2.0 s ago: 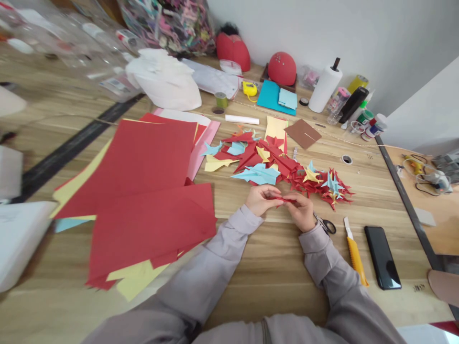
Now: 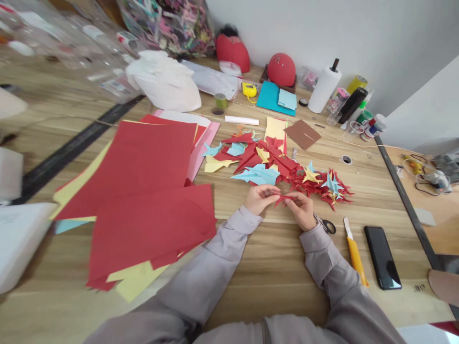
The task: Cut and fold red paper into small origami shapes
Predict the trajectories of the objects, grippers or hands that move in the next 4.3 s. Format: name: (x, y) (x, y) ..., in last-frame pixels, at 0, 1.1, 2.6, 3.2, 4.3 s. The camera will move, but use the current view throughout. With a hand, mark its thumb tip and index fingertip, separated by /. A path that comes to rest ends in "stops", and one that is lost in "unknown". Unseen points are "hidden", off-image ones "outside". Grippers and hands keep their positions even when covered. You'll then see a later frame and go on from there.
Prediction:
left hand: (282, 197)/(279, 191) (283, 198)/(282, 198) (286, 199)/(283, 201) stops

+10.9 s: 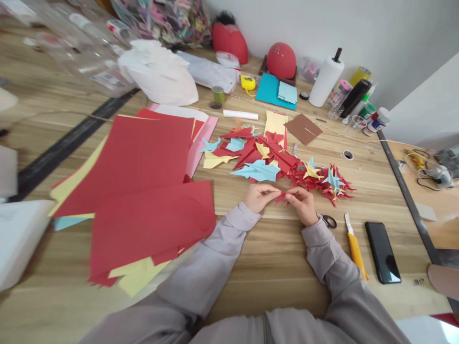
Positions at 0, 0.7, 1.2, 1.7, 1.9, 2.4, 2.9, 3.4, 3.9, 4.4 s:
small folded red paper piece: (283, 198) (282, 198) (281, 198) (282, 198) (282, 198) (282, 200) (282, 195) (284, 194) (294, 190) (287, 191)
right hand: (285, 195)/(286, 196) (284, 198)/(284, 198) (282, 198)/(282, 197) (283, 198)/(283, 199) (283, 198)/(283, 200) (282, 198)/(283, 200) (284, 195)/(286, 197) (283, 196)/(286, 199) (293, 188)/(294, 192) (285, 194)/(286, 194)

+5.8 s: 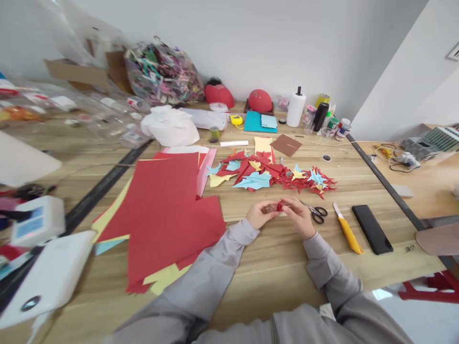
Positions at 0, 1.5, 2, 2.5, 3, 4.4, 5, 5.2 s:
left hand: (281, 214)/(279, 204) (278, 212)/(276, 206) (277, 212)/(274, 209) (278, 213)/(275, 211) (278, 212)/(275, 211) (277, 210)/(272, 210) (272, 202)/(271, 203) (273, 203)/(272, 205)
right hand: (284, 208)/(281, 200) (280, 210)/(283, 207) (279, 211)/(277, 211) (279, 212)/(278, 214) (277, 214)/(279, 214) (278, 211)/(280, 212) (284, 206)/(282, 205) (279, 210)/(277, 205)

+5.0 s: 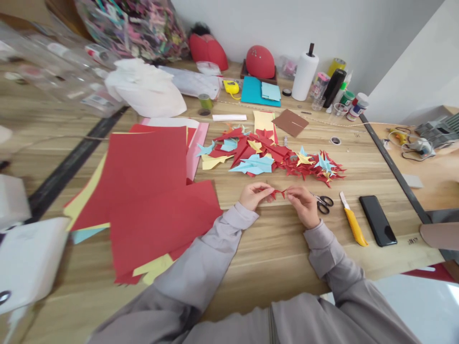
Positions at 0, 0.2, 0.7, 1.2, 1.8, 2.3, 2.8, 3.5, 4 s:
right hand: (289, 196)/(286, 194) (283, 200)/(281, 194) (283, 200)/(281, 192) (282, 199)/(279, 195) (283, 199)/(279, 198) stops

